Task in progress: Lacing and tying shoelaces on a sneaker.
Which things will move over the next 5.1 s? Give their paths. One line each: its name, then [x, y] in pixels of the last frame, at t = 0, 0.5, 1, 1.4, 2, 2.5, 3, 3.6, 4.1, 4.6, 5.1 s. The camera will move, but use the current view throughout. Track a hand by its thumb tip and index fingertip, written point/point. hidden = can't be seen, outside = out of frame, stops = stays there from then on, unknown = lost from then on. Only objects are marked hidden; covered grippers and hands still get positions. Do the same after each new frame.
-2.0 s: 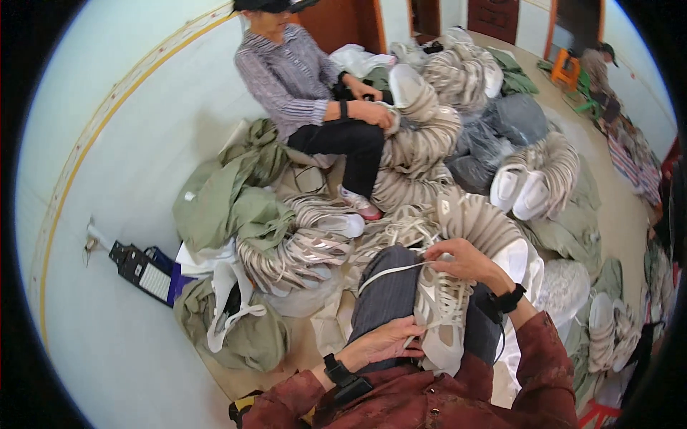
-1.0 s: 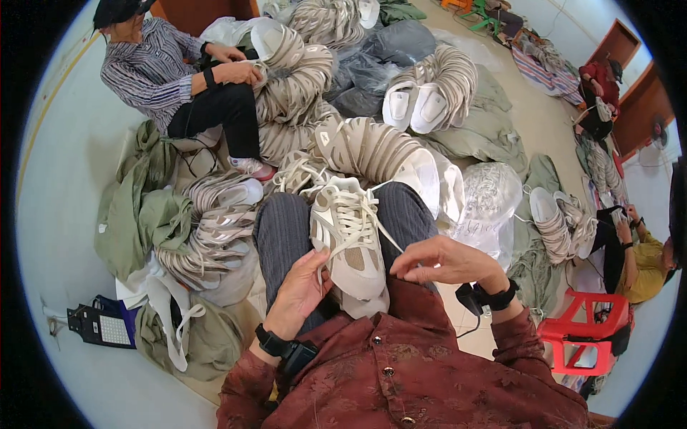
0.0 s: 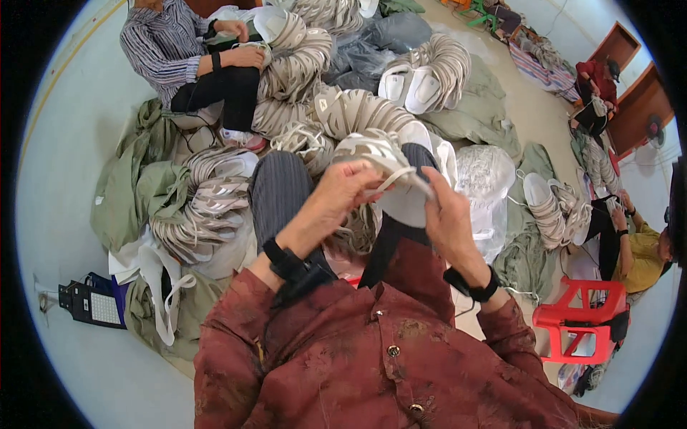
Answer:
laced beige and white sneaker upper: [386, 174] [393, 162] [412, 145] [431, 138] [445, 133] [454, 156] hidden hidden hidden hidden hidden
nested stack of laced beige sneaker uppers: [356, 231] [352, 220] [354, 216] [359, 215] [378, 217] [365, 213] [362, 208] [362, 203] [362, 198] [373, 189] [361, 180]
left hand: [379, 171]/[388, 174] [343, 200]/[327, 195] [349, 213]/[336, 183] [326, 198]/[323, 185] [357, 224]/[351, 205] [352, 201]/[355, 194] [344, 193]/[347, 185] [342, 184]/[346, 179] [345, 178]/[349, 178] [345, 170]/[346, 166] [317, 166]/[327, 162]
right hand: [424, 201]/[424, 172] [443, 145]/[437, 137] [458, 124]/[456, 117] [478, 115]/[471, 111] [484, 107]/[478, 103] [495, 168]/[491, 168] [474, 190]/[470, 188] [458, 138]/[452, 142] [416, 189]/[419, 191] [426, 157]/[419, 151] [414, 117]/[401, 112]

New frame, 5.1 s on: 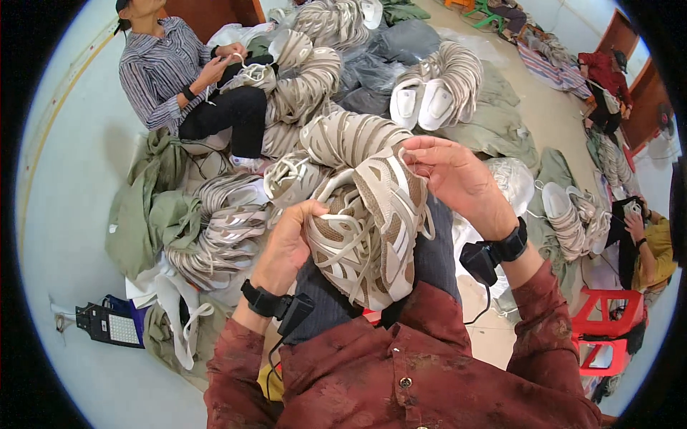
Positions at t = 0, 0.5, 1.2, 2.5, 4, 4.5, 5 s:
nested stack of laced beige sneaker uppers: [363, 234] [358, 230] [360, 232] [350, 224] [356, 232] [345, 223] [346, 230]
left hand: [320, 207]/[332, 201] [323, 196]/[325, 183] [326, 193]/[337, 188] [317, 167]/[326, 172] [321, 188]/[328, 192] [305, 177]/[317, 178] [314, 162]/[332, 167]
right hand: [422, 152]/[408, 145] [390, 189]/[380, 165] [353, 191]/[351, 178] [367, 270]/[357, 228] [383, 211]/[366, 209] [369, 173]/[347, 187] [383, 214]/[373, 198]

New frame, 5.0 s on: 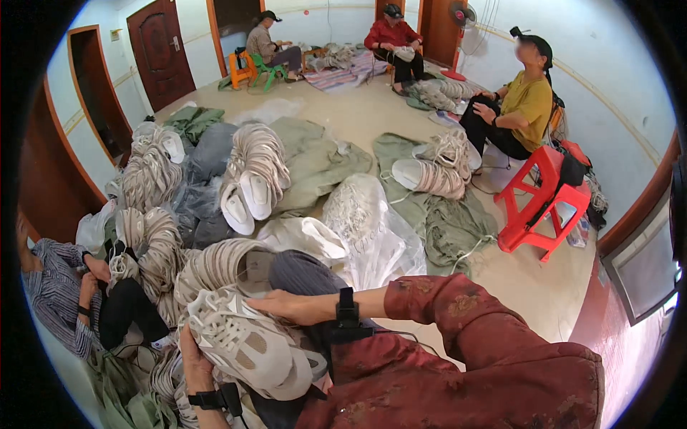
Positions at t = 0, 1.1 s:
left hand: [191, 315]/[205, 309] [257, 288]/[246, 267]
right hand: [258, 316]/[248, 309] [294, 366]/[270, 330]

